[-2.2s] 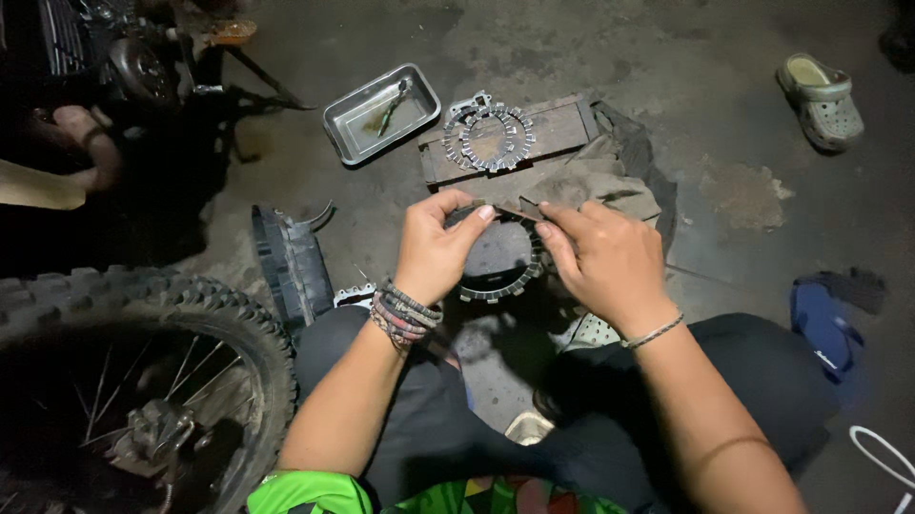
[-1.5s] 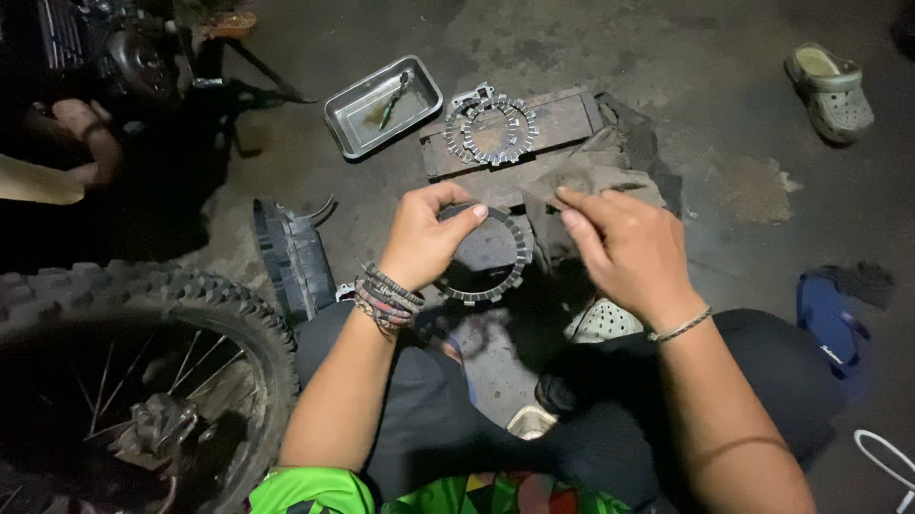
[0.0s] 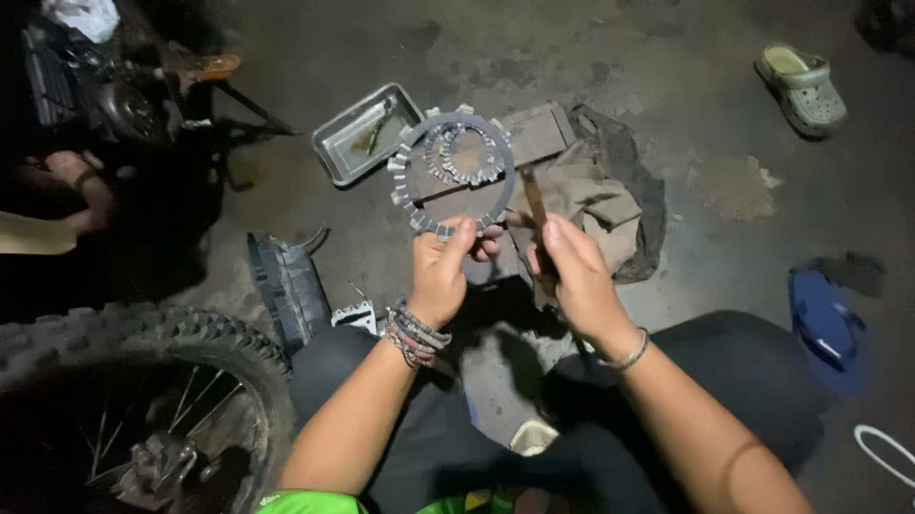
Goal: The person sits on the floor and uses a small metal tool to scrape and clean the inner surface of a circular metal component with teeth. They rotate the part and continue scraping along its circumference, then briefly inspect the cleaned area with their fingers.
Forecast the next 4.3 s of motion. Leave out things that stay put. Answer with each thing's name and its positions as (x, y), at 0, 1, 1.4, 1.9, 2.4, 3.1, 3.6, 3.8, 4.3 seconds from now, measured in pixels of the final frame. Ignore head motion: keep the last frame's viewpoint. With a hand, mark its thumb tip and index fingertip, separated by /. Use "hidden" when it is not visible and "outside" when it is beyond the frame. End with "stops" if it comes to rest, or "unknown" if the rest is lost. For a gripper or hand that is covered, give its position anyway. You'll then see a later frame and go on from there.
toothed clutch plate ring: (453, 173) (440, 173) (455, 183) (392, 162) (414, 170) (383, 162) (393, 163) (405, 168) (407, 170)
thin metal scraper blade: (538, 211) (500, 218) (499, 216) (495, 225) (499, 226) (494, 229) stops
left hand: (469, 219)/(491, 232) (461, 222)/(482, 230) (479, 231)/(498, 243) (427, 211)/(451, 222) (445, 220)/(470, 234) (422, 213)/(451, 228) (428, 214)/(455, 227) (439, 218)/(464, 232) (435, 219)/(460, 234)
right hand: (552, 222)/(516, 227) (522, 228)/(513, 234) (518, 231)/(512, 239) (517, 234)/(509, 241) (518, 238)/(512, 237) (504, 238)/(512, 243) stops

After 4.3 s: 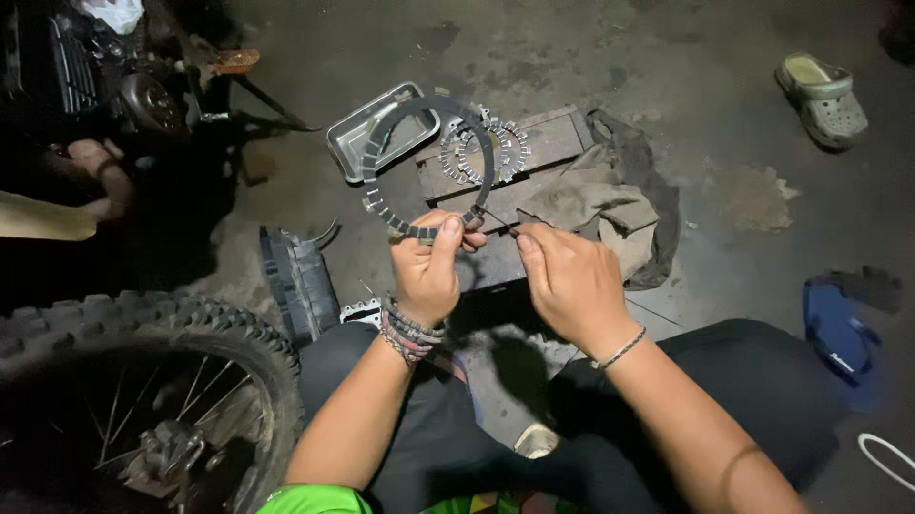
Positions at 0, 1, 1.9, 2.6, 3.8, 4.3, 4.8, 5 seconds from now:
toothed clutch plate ring: (427, 167) (416, 163) (416, 164) (451, 173) (429, 156) (482, 178) (442, 158) (445, 156)
thin metal scraper blade: (506, 224) (506, 223) (508, 227) (512, 224) (525, 212) stops
left hand: (453, 218)/(477, 234) (450, 214)/(472, 230) (448, 215)/(471, 230) (478, 224)/(493, 241) (454, 212)/(477, 221) (486, 223)/(492, 222) (462, 210)/(479, 219) (465, 211)/(487, 219)
right hand: (527, 239)/(519, 239) (532, 236)/(519, 234) (533, 241)/(522, 238) (534, 234)/(524, 236) (547, 229)/(519, 232) (537, 229)/(527, 234) (552, 223)/(524, 226) (548, 224)/(521, 229)

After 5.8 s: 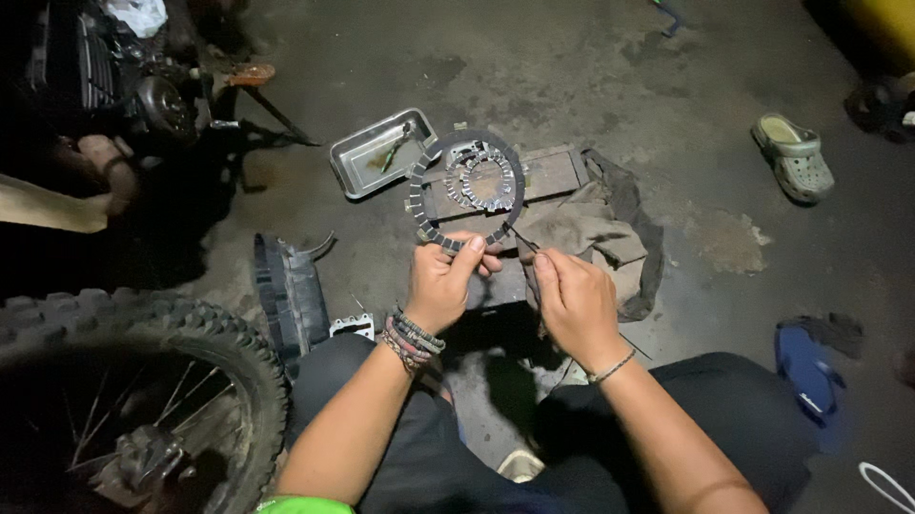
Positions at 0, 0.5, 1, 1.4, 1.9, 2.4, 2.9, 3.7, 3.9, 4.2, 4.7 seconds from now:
toothed clutch plate ring: (466, 191) (477, 200) (485, 204) (429, 174) (461, 191) (480, 204) (475, 203) (433, 181) (406, 168) (435, 178) (474, 197)
left hand: (481, 237)/(493, 252) (490, 245)/(502, 260) (501, 249)/(509, 265) (450, 226)/(466, 237) (476, 241)/(490, 252) (493, 248)/(502, 265) (491, 247)/(504, 263) (456, 229)/(474, 244) (429, 218)/(451, 230) (453, 229)/(470, 242) (485, 243)/(496, 260)
right hand: (544, 257)/(536, 269) (541, 250)/(543, 279) (541, 248)/(547, 283) (546, 258)/(537, 276) (543, 260)/(532, 275) (542, 254)/(530, 272) (541, 254)/(536, 273) (535, 258)/(541, 282) (544, 255)/(551, 282) (538, 255)/(529, 275) (543, 260)/(531, 276)

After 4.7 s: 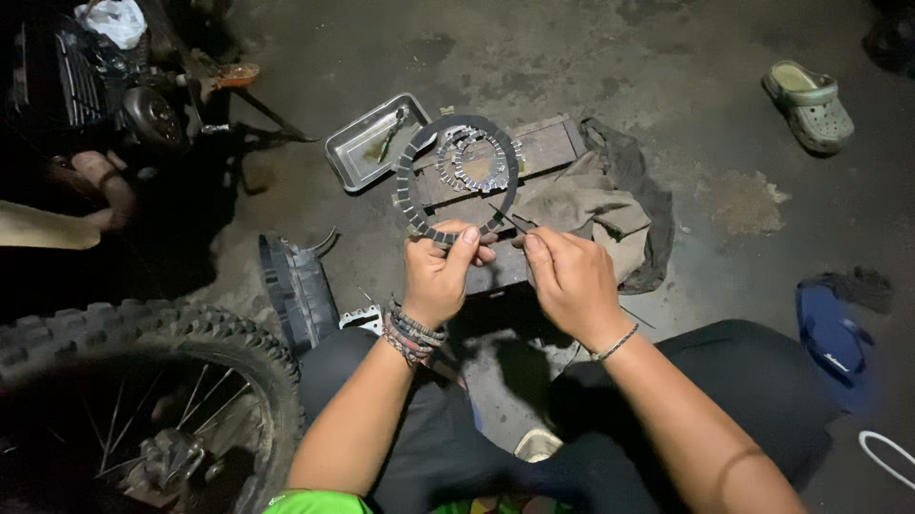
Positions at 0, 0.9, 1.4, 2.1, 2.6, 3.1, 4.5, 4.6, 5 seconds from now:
toothed clutch plate ring: (457, 178) (413, 166) (447, 172) (449, 182) (387, 155) (443, 173) (439, 170) (440, 172) (471, 187)
left hand: (473, 226)/(487, 242) (441, 216)/(458, 230) (467, 224)/(479, 241) (468, 229)/(483, 246) (418, 207)/(435, 220) (463, 226)/(481, 239) (459, 220)/(473, 235) (462, 222)/(474, 237) (491, 234)/(494, 253)
right hand: (535, 238)/(526, 256) (532, 235)/(549, 265) (534, 232)/(541, 262) (526, 235)/(532, 252) (533, 235)/(543, 256) (534, 235)/(528, 246) (527, 233)/(537, 263) stops

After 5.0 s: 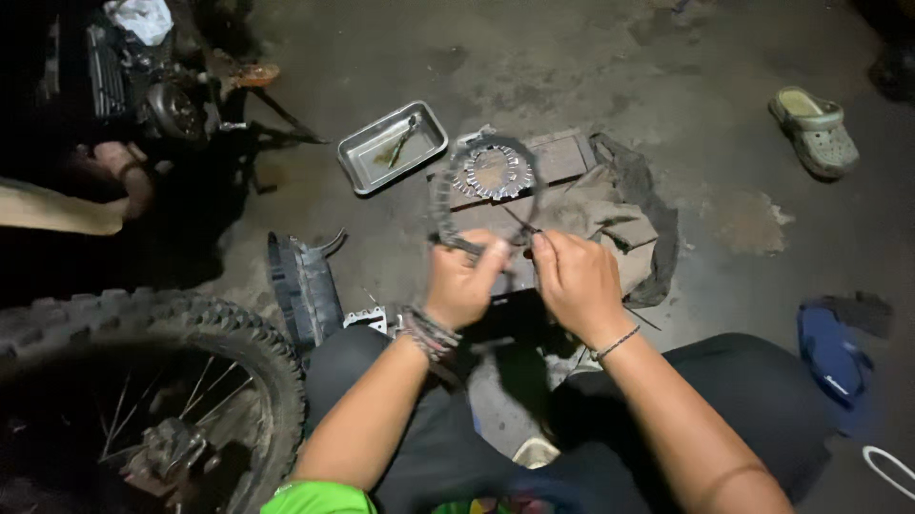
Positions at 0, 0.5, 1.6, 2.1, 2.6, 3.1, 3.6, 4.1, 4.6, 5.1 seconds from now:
toothed clutch plate ring: (488, 193) (491, 195) (423, 166) (489, 195) (489, 198) (439, 173) (491, 197) (420, 169) (467, 185) (465, 186)
left hand: (505, 239)/(507, 258) (507, 237)/(515, 265) (447, 213)/(461, 222) (507, 237)/(517, 261) (508, 243)/(516, 260) (460, 221)/(479, 236) (503, 241)/(511, 262) (446, 215)/(466, 228) (486, 231)/(500, 248) (488, 236)/(500, 258)

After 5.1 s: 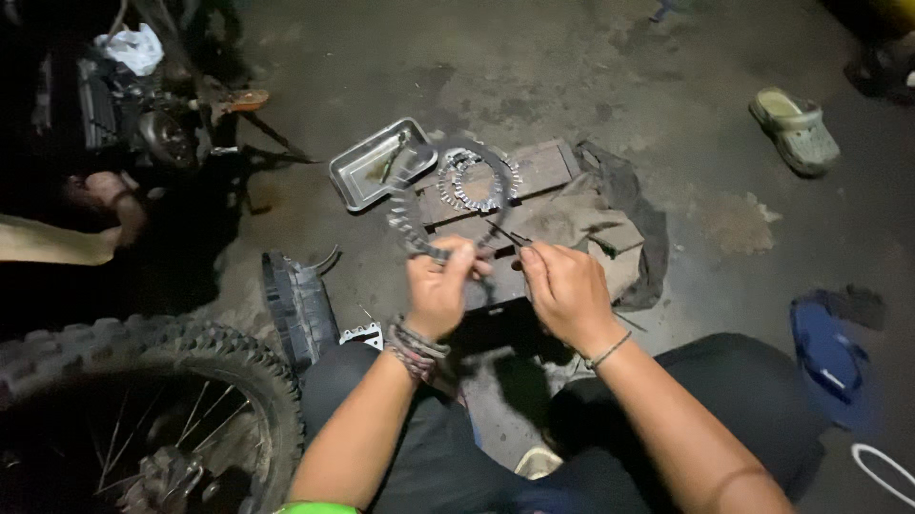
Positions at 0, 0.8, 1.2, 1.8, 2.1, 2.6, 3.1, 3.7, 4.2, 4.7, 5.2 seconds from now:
toothed clutch plate ring: (449, 198) (428, 190) (479, 210) (403, 180) (435, 189) (472, 209) (405, 177) (441, 188) (478, 205) (458, 200) (502, 212)
thin metal scraper blade: (510, 237) (508, 240) (513, 236) (509, 235) (509, 238) (511, 234) (506, 240) (511, 235) (514, 233) (535, 233) (575, 213)
left hand: (474, 247)/(487, 268) (450, 235)/(463, 247) (496, 255)/(505, 272) (431, 226)/(451, 237) (455, 234)/(474, 247) (491, 248)/(502, 276) (433, 222)/(454, 236) (463, 232)/(477, 246) (495, 246)/(503, 264) (488, 242)/(504, 250) (449, 225)/(424, 190)
right hand: (530, 247)/(538, 278) (526, 249)/(535, 279) (529, 245)/(537, 274) (521, 247)/(536, 274) (527, 251)/(531, 273) (523, 247)/(531, 270) (522, 254)/(542, 280) (527, 249)/(533, 273) (528, 244)/(538, 273) (515, 241)/(503, 237) (555, 228)/(546, 236)

